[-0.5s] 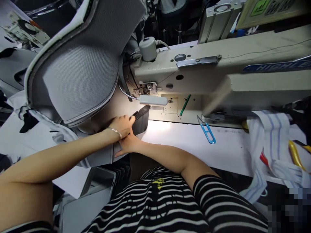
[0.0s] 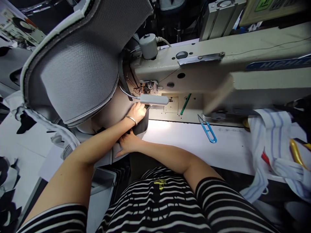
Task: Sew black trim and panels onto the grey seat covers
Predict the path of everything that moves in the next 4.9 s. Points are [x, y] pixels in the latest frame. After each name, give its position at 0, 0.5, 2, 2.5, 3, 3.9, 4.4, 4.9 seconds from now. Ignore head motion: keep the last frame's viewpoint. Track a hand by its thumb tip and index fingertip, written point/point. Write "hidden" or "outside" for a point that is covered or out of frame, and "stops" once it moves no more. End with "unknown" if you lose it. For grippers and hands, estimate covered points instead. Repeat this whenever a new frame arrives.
grey seat cover with black panels: [85, 78] [81, 82] [85, 87] [86, 88] [82, 85] [86, 78] [85, 82] [86, 83]
right hand: [116, 159]/[115, 137] [139, 124]/[137, 123] [144, 117]/[141, 114] [145, 120]/[143, 118] [146, 127]/[142, 123] [136, 133]/[134, 128] [137, 134]/[138, 132] [138, 128]/[139, 125]

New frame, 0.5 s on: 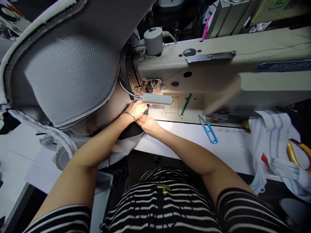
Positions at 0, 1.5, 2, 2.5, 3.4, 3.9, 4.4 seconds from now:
grey seat cover with black panels: [75, 78] [80, 83] [81, 84] [76, 81] [81, 73] [80, 77] [81, 79]
right hand: [139, 124]/[136, 122] [143, 117]/[140, 114] [144, 119]/[142, 117] [145, 127]/[141, 122] [135, 133]/[133, 128] [136, 134]/[137, 132] [137, 128]/[137, 125]

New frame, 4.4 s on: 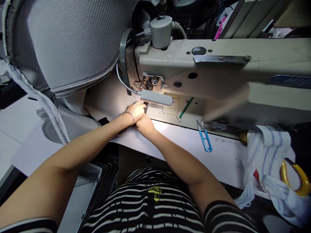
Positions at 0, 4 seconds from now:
grey seat cover with black panels: [78, 65] [98, 61]
left hand: [142, 112]/[144, 112] [136, 115]/[132, 118]
right hand: [133, 125]/[133, 122] [134, 131]/[132, 132]

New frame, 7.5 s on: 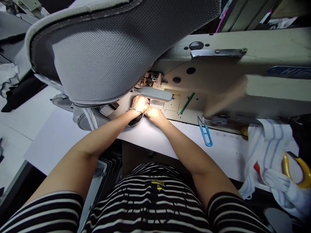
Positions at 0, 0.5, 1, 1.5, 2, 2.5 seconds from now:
grey seat cover with black panels: [104, 65] [111, 57] [119, 61] [128, 65] [128, 66] [125, 72]
left hand: [145, 104]/[147, 103] [132, 115]/[139, 106] unknown
right hand: [147, 113]/[146, 117] [145, 110]/[141, 110] unknown

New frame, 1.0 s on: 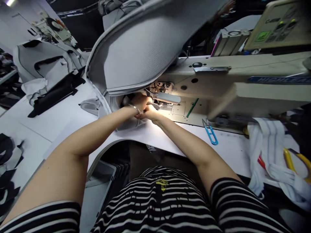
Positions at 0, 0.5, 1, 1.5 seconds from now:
grey seat cover with black panels: [138, 76] [144, 79] [144, 79] [140, 83]

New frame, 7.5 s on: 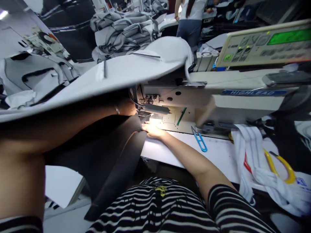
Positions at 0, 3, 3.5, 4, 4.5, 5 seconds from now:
grey seat cover with black panels: [107, 107] [105, 112] [105, 109] [78, 110] [81, 109] [85, 106]
right hand: [147, 133]/[140, 134] [145, 129]/[141, 128] [145, 129]/[142, 125] [145, 126]/[143, 124] stops

